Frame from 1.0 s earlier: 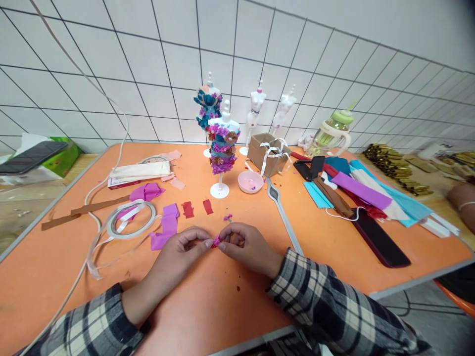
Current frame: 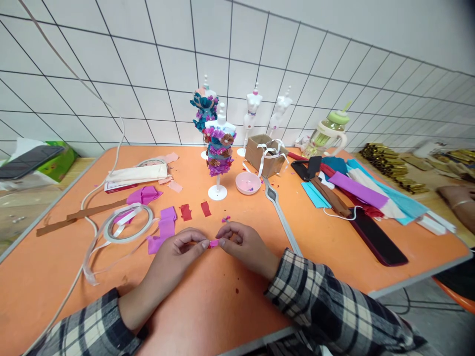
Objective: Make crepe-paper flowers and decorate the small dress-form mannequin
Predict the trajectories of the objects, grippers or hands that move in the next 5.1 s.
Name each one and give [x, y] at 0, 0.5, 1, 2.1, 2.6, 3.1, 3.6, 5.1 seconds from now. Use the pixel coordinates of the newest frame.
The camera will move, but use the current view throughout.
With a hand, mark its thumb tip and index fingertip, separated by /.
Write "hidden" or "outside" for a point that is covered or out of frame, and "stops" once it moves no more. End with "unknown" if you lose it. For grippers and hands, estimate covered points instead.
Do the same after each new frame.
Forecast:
small magenta and red crepe-paper flower: [214, 243] [217, 239] [217, 240] [214, 244] [216, 247] [215, 245] [214, 242] [222, 217]
mannequin in purple flowered paper dress: [219, 150] [219, 150] [219, 150] [219, 150] [219, 150] [219, 150] [219, 150] [198, 148]
left hand: [208, 243]/[208, 246] [214, 244]/[215, 243] [214, 245]/[214, 245] [215, 247]/[214, 247] [214, 248]/[216, 253] [214, 247]/[214, 252] [213, 245]/[214, 250] [213, 185]/[214, 183]
right hand: [218, 244]/[217, 242] [216, 243]/[216, 244] [214, 243]/[217, 244] [219, 245]/[219, 243] [216, 248]/[218, 246] [215, 245]/[218, 243] [215, 244]/[217, 244] [227, 217]/[228, 217]

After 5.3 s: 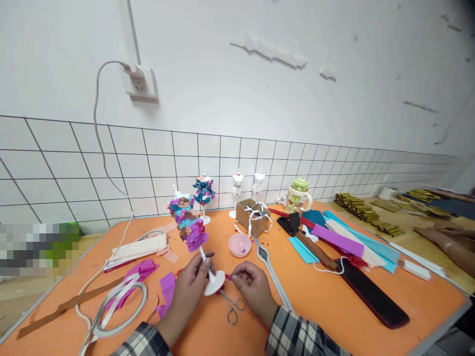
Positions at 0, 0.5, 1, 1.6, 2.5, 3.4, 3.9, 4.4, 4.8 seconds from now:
small magenta and red crepe-paper flower: [228, 278] [210, 277] [207, 279] [211, 278] [213, 278] hidden hidden hidden hidden
mannequin in purple flowered paper dress: [189, 225] [184, 252] [190, 256] [196, 257] [196, 258] [197, 252] [198, 253] [200, 255] [202, 256]
left hand: [210, 258]/[214, 254] [207, 292]/[215, 287] [213, 295]/[217, 302] [215, 299]/[217, 310] [216, 301]/[219, 310] [215, 298]/[224, 290] [214, 296]/[215, 306] stops
right hand: [230, 279]/[232, 279] [213, 274]/[216, 274] [209, 277]/[209, 280] [214, 277]/[214, 277] [217, 281]/[214, 276] [219, 279]/[221, 273] [216, 277]/[213, 276] [215, 277]/[219, 278] [215, 276]/[217, 278]

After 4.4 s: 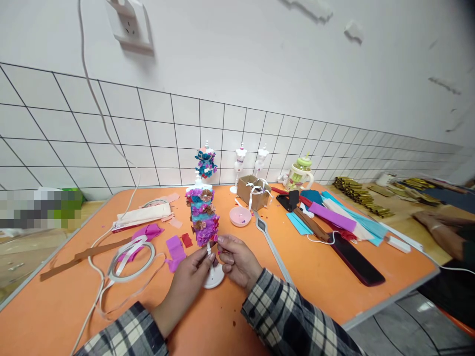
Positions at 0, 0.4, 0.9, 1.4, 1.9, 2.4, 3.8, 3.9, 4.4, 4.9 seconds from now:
mannequin in purple flowered paper dress: [203, 219] [205, 219] [207, 220] [206, 218] [200, 221] [211, 220] [210, 223] [212, 223] [211, 234] [203, 228]
left hand: [217, 257]/[216, 264] [216, 257]/[218, 262] [217, 258]/[219, 263] [216, 256]/[220, 258] [211, 254]/[213, 250] [214, 255]/[215, 257] [210, 250]/[210, 261] [211, 251]/[210, 260] [218, 256]/[215, 262] [212, 254]/[218, 258]
right hand: [217, 239]/[220, 241] [217, 238]/[218, 241] [216, 239]/[217, 238] [219, 236]/[218, 240] [225, 246]/[226, 246] [224, 258]/[219, 260] [223, 257]/[217, 258] [224, 256]/[218, 258] [209, 282]/[211, 275] [209, 279]/[215, 283]

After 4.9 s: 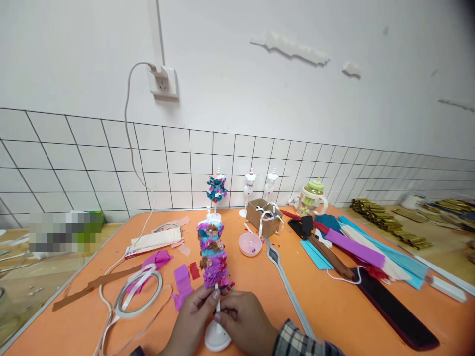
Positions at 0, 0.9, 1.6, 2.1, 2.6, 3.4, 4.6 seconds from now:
mannequin in purple flowered paper dress: [213, 257] [214, 254] [211, 255] [213, 255] [216, 257] [241, 234] hidden
left hand: [222, 291]/[227, 295] [223, 291]/[228, 296] [222, 289]/[228, 296] [222, 290]/[227, 297] [224, 291]/[229, 299] [222, 291]/[226, 279] [236, 311]/[240, 307]
right hand: [218, 320]/[224, 327] [217, 322]/[222, 325] [218, 322]/[222, 323] [218, 322]/[222, 324] [218, 322]/[223, 325] [236, 287]/[238, 298] unknown

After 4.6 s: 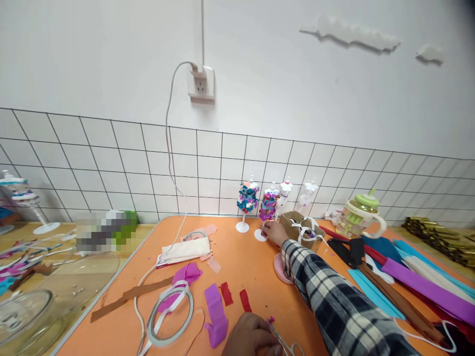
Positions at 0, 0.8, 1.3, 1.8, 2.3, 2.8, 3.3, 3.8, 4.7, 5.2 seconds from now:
bare white mannequin with pink neck: [284, 194] [284, 194] [284, 195] [303, 183] [345, 180] [259, 218] [260, 223] stops
small metal scissors: [287, 346] [287, 346] [287, 346] [287, 346] [287, 346] [287, 346] [287, 346] [287, 346] outside outside
left hand: [279, 354]/[282, 347] [277, 350]/[282, 348] [278, 352]/[279, 346] [276, 352]/[281, 346] [275, 344]/[282, 350] [271, 341]/[279, 348] [266, 329]/[273, 337] [253, 309]/[257, 315] outside outside

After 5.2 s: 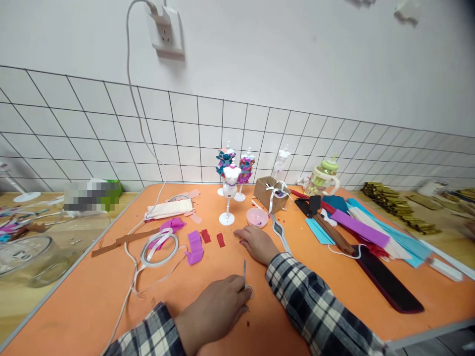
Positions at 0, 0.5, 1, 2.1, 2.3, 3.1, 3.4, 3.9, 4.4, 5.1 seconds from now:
small metal scissors: [246, 283] [240, 282] [238, 274] stops
small cardboard box with white strips: [271, 194] [271, 194] [271, 194] [271, 194] [271, 194] [263, 188] stops
shallow pink dish: [257, 217] [257, 217] [256, 217] [246, 220] [246, 220] [246, 220] [246, 220] [246, 220] [246, 221] [251, 221]
left hand: [244, 310]/[249, 301] [237, 309]/[247, 301] [237, 281]/[245, 284] [236, 284]/[244, 285] [236, 285]/[244, 284] [238, 281]/[243, 283] stops
right hand: [243, 240]/[236, 235] [251, 251]/[246, 252] [269, 218]/[266, 219] [265, 220]/[260, 216] [264, 224]/[259, 225] [270, 179]/[269, 180] [268, 203]/[265, 205] [254, 207]/[249, 202] [260, 217]/[249, 213] [257, 212]/[252, 211]

